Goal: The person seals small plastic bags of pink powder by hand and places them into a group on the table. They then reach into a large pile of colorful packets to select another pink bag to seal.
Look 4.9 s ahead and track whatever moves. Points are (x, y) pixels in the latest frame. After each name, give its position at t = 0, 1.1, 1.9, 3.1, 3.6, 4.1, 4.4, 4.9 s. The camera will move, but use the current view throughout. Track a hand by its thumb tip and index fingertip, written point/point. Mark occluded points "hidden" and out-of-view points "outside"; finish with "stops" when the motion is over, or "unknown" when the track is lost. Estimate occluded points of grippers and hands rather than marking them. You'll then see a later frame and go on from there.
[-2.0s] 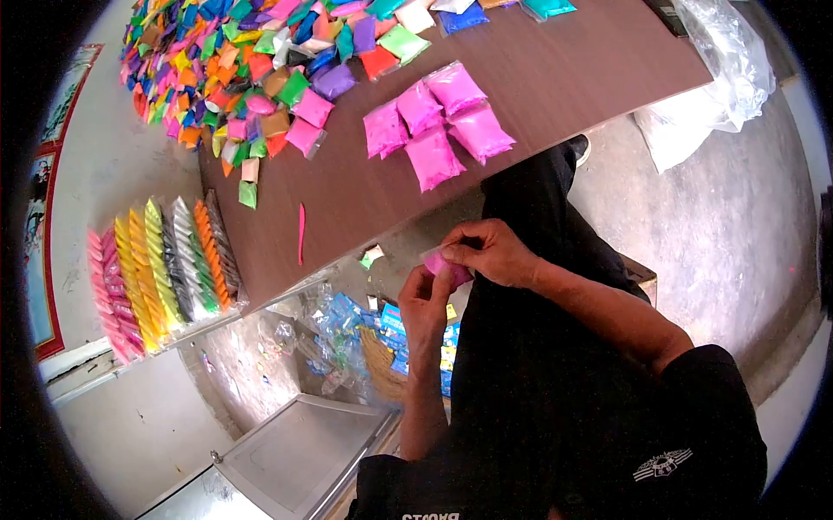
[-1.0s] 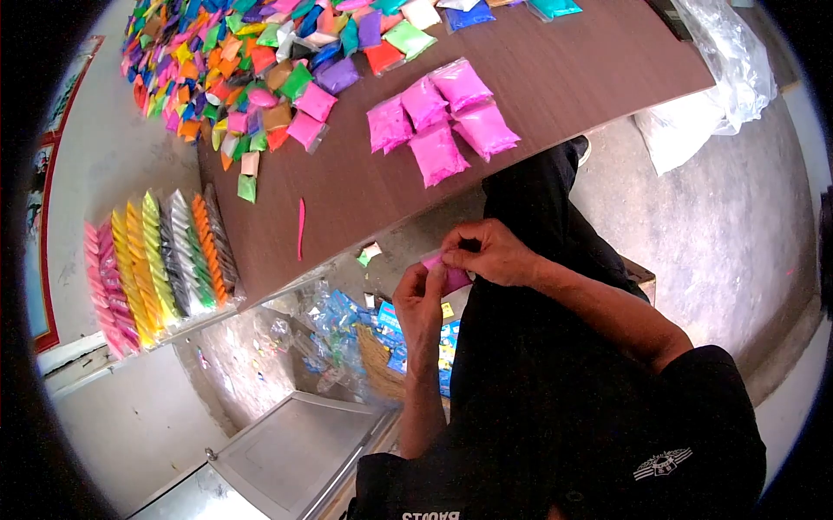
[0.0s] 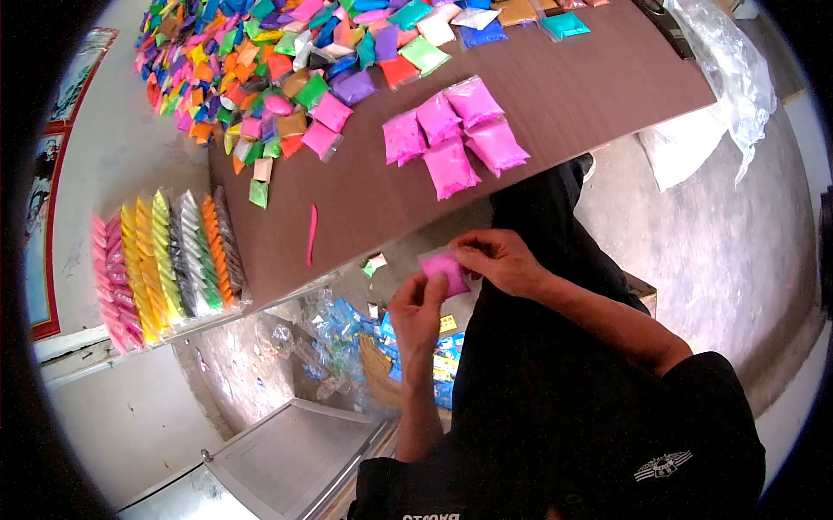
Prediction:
pink powder bag: (444, 272) (417, 187) stops
left hand: (439, 274)/(439, 272) (396, 186)/(394, 188) (384, 182)/(389, 185) (382, 183)/(384, 184) (381, 183)/(384, 185) (381, 181)/(384, 184) (370, 184)/(376, 184) (304, 14)/(301, 1)
right hand: (457, 258)/(453, 258) (559, 82)/(555, 79) (559, 82)/(556, 76) (558, 81)/(555, 75) (557, 81)/(556, 74) (559, 80)/(557, 74) (561, 81)/(559, 74) (561, 74)/(559, 67)

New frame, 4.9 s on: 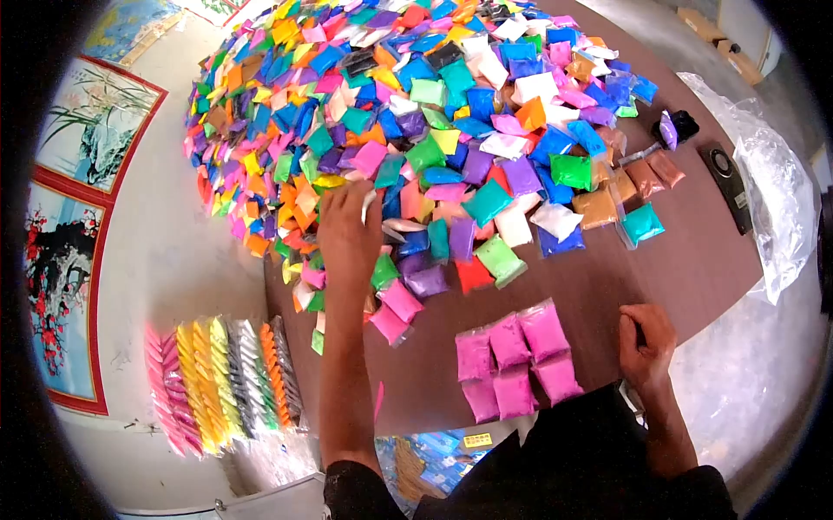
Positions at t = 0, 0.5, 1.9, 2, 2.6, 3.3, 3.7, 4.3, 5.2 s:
small bright pink packet: (370, 159) hidden (437, 410) (440, 414) (395, 358) (382, 301) stops
left hand: (373, 200)/(368, 183) (364, 159)/(362, 141) (428, 427)/(436, 421) (430, 431)/(440, 425) (389, 374)/(394, 366) (359, 306)/(342, 295) (421, 227)/(413, 207) (373, 152)/(363, 147) (385, 145)/(379, 141)

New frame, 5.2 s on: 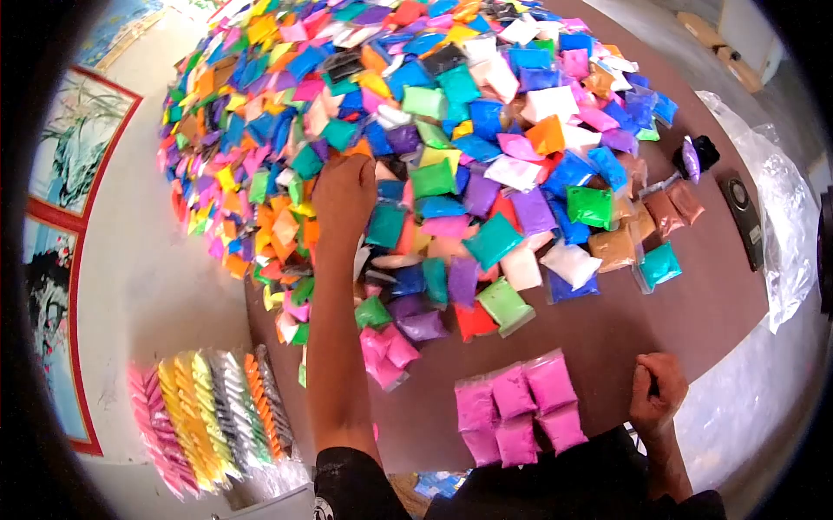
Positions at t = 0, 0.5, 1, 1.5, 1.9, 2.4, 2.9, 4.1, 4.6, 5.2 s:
pink powder bag: hidden hidden hidden (436, 155) (408, 199) (432, 339) (533, 490) (550, 493) (545, 491) (535, 481)
left hand: (373, 167)/(366, 161) (433, 197)/(416, 165) (407, 173)/(389, 154) (429, 163)/(422, 152) (390, 202)/(391, 198) (404, 341)/(400, 335) (514, 508)/(507, 509) (496, 516)/(508, 505) (521, 509)/(530, 501) (503, 492)/(522, 492)
right hand: (647, 366)/(644, 360) (644, 365)/(646, 359) (643, 364)/(644, 358) (647, 366)/(646, 360) (646, 367)/(647, 362) (648, 370)/(649, 364) (575, 481)/(559, 472) (559, 483)/(545, 488) (554, 480)/(541, 487) (537, 477)/(531, 466)

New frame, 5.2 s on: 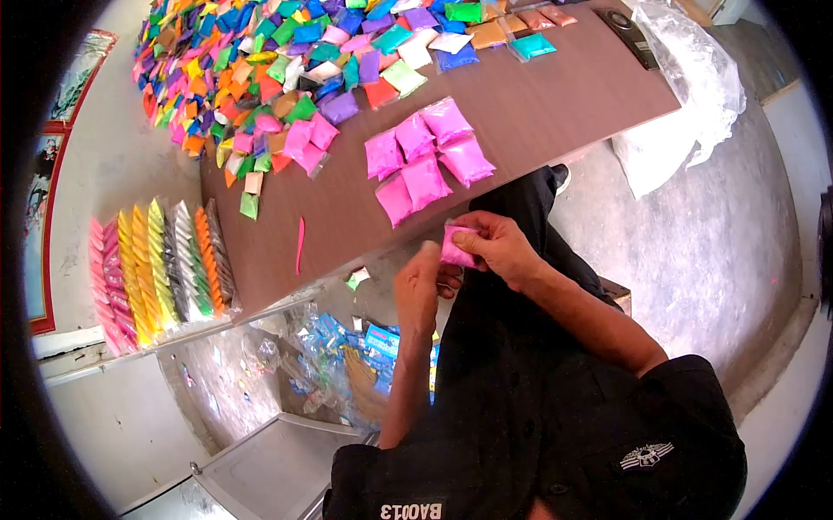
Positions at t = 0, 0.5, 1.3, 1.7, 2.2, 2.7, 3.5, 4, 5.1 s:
pink powder bag: (459, 246) (448, 250) (454, 271) (458, 270) (457, 263) (438, 255) (451, 266) (459, 274) (451, 260)
left hand: (421, 242)/(448, 262) (446, 262)/(449, 269) (439, 259)/(442, 271) (447, 256)/(448, 264) (459, 259)/(458, 266) (449, 260)/(446, 258) (445, 263)/(447, 266) (443, 263)/(445, 270) (455, 269)/(456, 271)
right hand: (459, 233)/(452, 229) (453, 247)/(448, 240) (451, 262)/(448, 259) (459, 253)/(454, 253) (462, 251)/(459, 255) (454, 257)/(457, 243) (458, 255)/(457, 255) stops

